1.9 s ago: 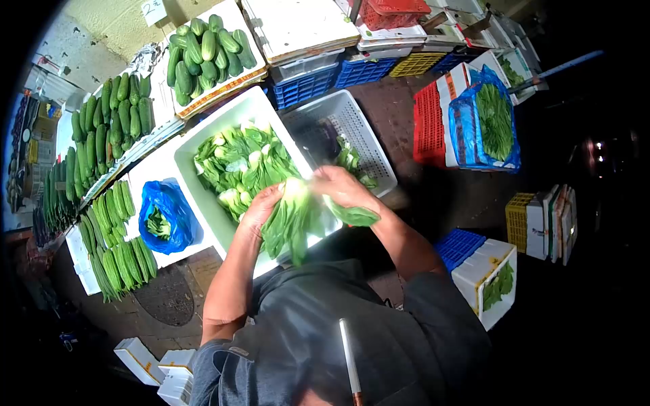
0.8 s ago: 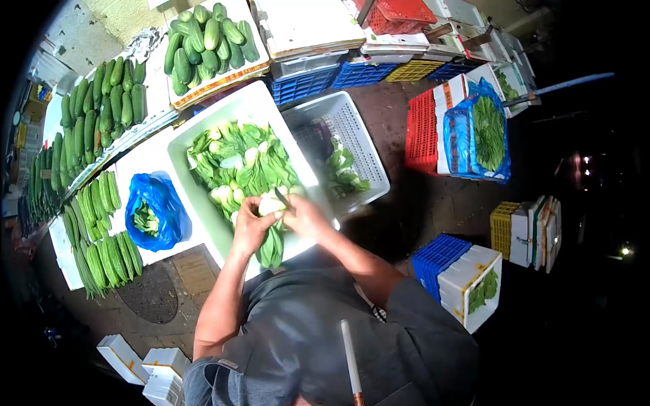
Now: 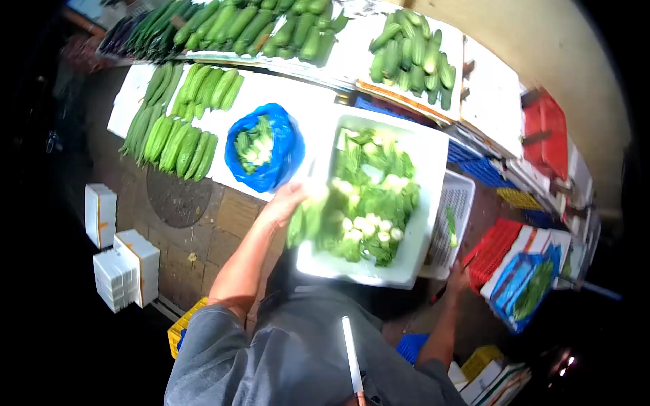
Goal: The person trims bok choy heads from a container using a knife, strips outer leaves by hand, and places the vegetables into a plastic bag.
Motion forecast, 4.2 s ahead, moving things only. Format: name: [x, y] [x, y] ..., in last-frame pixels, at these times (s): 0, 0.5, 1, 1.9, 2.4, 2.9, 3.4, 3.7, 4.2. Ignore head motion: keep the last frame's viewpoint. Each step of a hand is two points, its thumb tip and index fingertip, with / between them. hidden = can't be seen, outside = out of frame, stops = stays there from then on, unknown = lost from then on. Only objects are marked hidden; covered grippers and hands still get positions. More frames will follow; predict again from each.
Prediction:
knife with red and black handle: [443, 289] [408, 262] [398, 265] [370, 243] [374, 227] [396, 272] [405, 256] [426, 262] [437, 277]
bok choy head: [308, 213] [242, 142] [259, 138] [255, 141] stops
bok choy head: hidden hidden hidden hidden hidden [355, 241] [374, 243] [411, 255] [424, 273]
left hand: [311, 190]/[316, 183] [215, 149]/[224, 149] [247, 147]/[258, 148] [258, 156]/[260, 158] [302, 227]/[304, 227] [359, 240]/[348, 232] [373, 243]/[369, 227] [411, 262]/[414, 239] [425, 280]/[431, 257]
right hand: [456, 264]/[457, 262] [406, 241]/[407, 244] [393, 246]/[397, 247] [363, 223]/[369, 224] [373, 232]/[376, 231] [399, 253]/[394, 252] [405, 263]/[404, 251] [430, 272]/[435, 246] [441, 287]/[443, 264]

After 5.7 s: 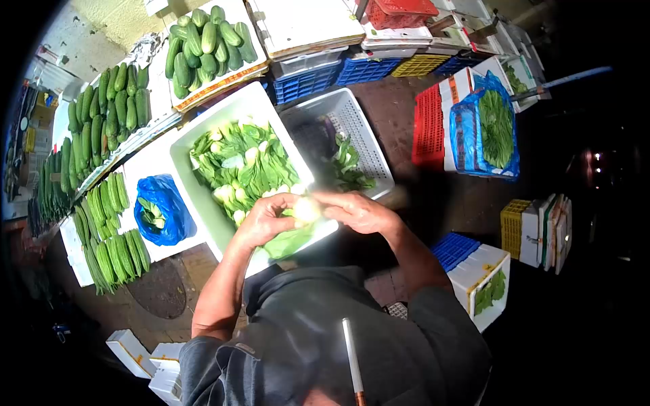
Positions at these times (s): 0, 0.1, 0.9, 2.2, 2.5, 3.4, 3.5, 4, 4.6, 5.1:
knife with red and black handle: [335, 211] [357, 218] [337, 210] [319, 219] [335, 225] [298, 232] [291, 232] [278, 230] [286, 235] [324, 221]
bok choy head: [296, 225] [302, 224] [300, 180] [280, 178] [300, 168] [282, 181] [280, 185] [256, 195] [239, 188] [139, 222]
bok choy leaf: hidden hidden hidden hidden hidden hidden hidden [280, 180] [294, 201] hidden
left hand: [302, 224]/[305, 203] [308, 223]/[312, 203] [313, 203]/[315, 200] [284, 183]/[293, 184] [308, 190]/[301, 188] [266, 191]/[280, 189] [260, 192]/[273, 189] [262, 206]/[266, 193] [229, 190]/[242, 191] [151, 222]/[154, 223]
right hand: [328, 215]/[314, 195] [339, 203]/[327, 188] [326, 199]/[329, 180] [331, 185]/[327, 185] [336, 188]/[333, 186] [294, 196]/[289, 194] [288, 197]/[285, 195] [276, 196]/[274, 199] [297, 206]/[292, 214] [323, 193]/[323, 193]

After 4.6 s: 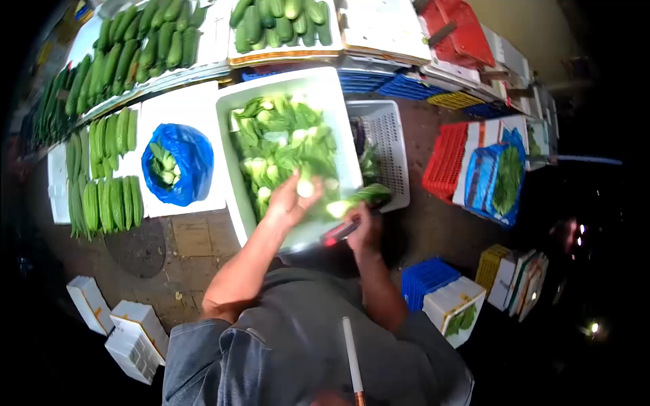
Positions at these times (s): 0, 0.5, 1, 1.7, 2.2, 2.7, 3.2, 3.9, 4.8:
knife with red and black handle: [343, 229] [363, 222] [320, 226] [314, 226] [320, 191] [329, 187] [358, 198] [357, 215] [364, 212]
bok choy head: [309, 171] [158, 172] stops
bok choy head: hidden hidden hidden hidden [306, 201] [305, 194] [332, 197] [349, 209] [350, 207]
left hand: [294, 169]/[307, 173] [172, 176]/[174, 178] [164, 173]/[159, 182] [161, 188]/[159, 198] [169, 181]/[168, 181] [283, 203]/[278, 193] [334, 210]/[330, 181] [346, 220]/[350, 196] [351, 215]/[355, 190]
right hand: [362, 204]/[355, 211] [371, 197]/[368, 196] [314, 201]/[317, 199] [302, 201]/[306, 200] [316, 193]/[322, 187] [322, 190]/[329, 176] [353, 202]/[354, 181] [360, 225]/[360, 195] [361, 221]/[361, 193]

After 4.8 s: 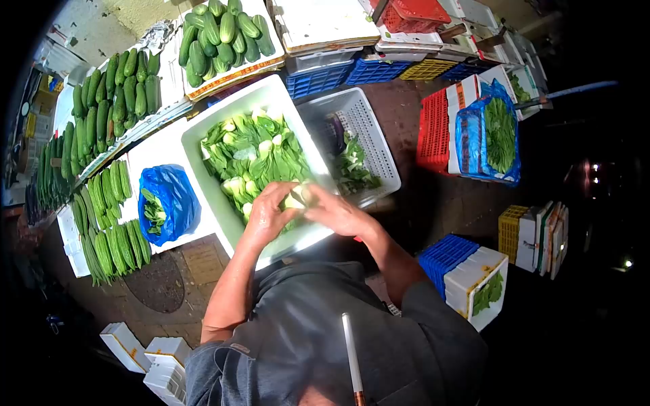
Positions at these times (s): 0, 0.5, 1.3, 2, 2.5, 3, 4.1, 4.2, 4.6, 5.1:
knife with red and black handle: [311, 205] [325, 206] [364, 199] [371, 179] [374, 169] [283, 211] [309, 228] [311, 229] [298, 214] [226, 243]
bok choy head: [295, 203] [299, 200] [319, 198] [302, 208] [280, 212] [275, 209] [273, 211] [271, 210] [254, 197] [173, 232]
bok choy leaf: hidden hidden hidden [357, 214] [352, 178] hidden hidden hidden hidden hidden
left hand: [299, 211]/[295, 186] [300, 209]/[296, 186] [308, 173]/[319, 174] [306, 186]/[311, 193] [277, 197]/[293, 192] [280, 214]/[282, 194] [285, 225]/[281, 200] [280, 225]/[274, 198] [228, 226]/[234, 221] [184, 234]/[190, 230]
right hand: [306, 215]/[307, 187] [313, 205]/[312, 183] [349, 162]/[342, 169] [316, 190]/[317, 194] [362, 156]/[366, 157] [285, 218]/[280, 189] [281, 212]/[278, 199] [285, 210]/[282, 197] [283, 205]/[282, 186] [207, 236]/[206, 226]

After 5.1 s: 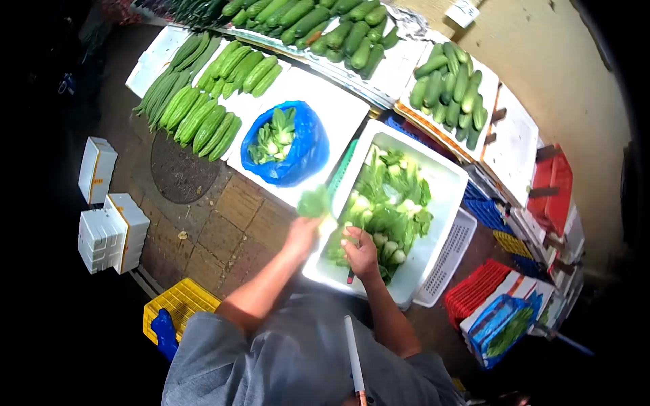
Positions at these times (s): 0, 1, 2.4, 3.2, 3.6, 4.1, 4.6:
knife with red and black handle: [354, 264] [332, 157] [344, 170] [392, 286] [396, 267] [394, 294] [425, 296]
blue plastic bag: [285, 144] [292, 139] [298, 148] stops
bok choy head: [318, 206] [283, 126] [288, 140] stops
bok choy head: hidden hidden hidden [364, 255] [374, 254] [388, 251] [406, 263]
left hand: [321, 216]/[326, 215] [287, 140]/[280, 142] [315, 166]/[311, 168] [300, 159]/[294, 153] [356, 241]/[354, 243] [395, 253]/[395, 245] [416, 271]/[415, 247]
right hand: [344, 242]/[347, 231] [332, 130]/[335, 131] [344, 142]/[346, 141] [376, 269]/[379, 266] [394, 266]/[396, 265] [389, 291]/[394, 284] [418, 301]/[420, 290]

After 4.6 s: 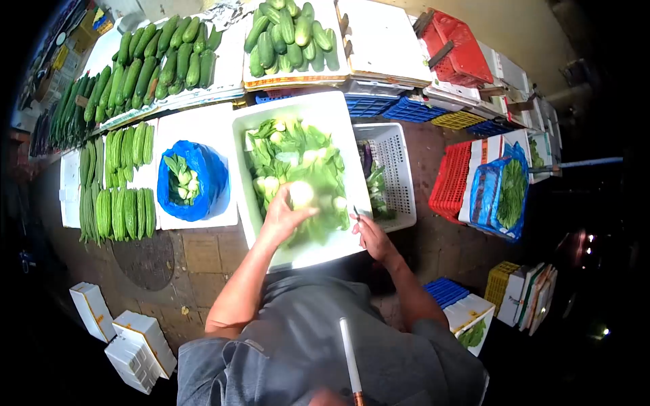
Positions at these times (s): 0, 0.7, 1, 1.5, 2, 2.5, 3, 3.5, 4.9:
knife with red and black handle: [361, 223] [339, 226] [348, 225] [364, 219] [397, 237] [389, 240] [386, 215] [374, 228] [306, 239]
bok choy head: [307, 208] [328, 220] [334, 220] [341, 221] [365, 220] [347, 219] [333, 214] [329, 219] [199, 177]
left hand: [315, 210]/[301, 189] [334, 233]/[332, 206] [345, 232]/[343, 208] [355, 235]/[352, 207] [380, 231]/[379, 208] [365, 227]/[364, 213] [350, 224]/[351, 205] [339, 229]/[347, 214] [215, 185]/[221, 192]
right hand: [356, 233]/[352, 222] [343, 237]/[342, 202] [353, 235]/[351, 203] [362, 224]/[358, 204] [401, 205]/[395, 202] [369, 214]/[366, 208] [376, 204]/[379, 189] [360, 207]/[356, 196] [286, 220]/[292, 219]

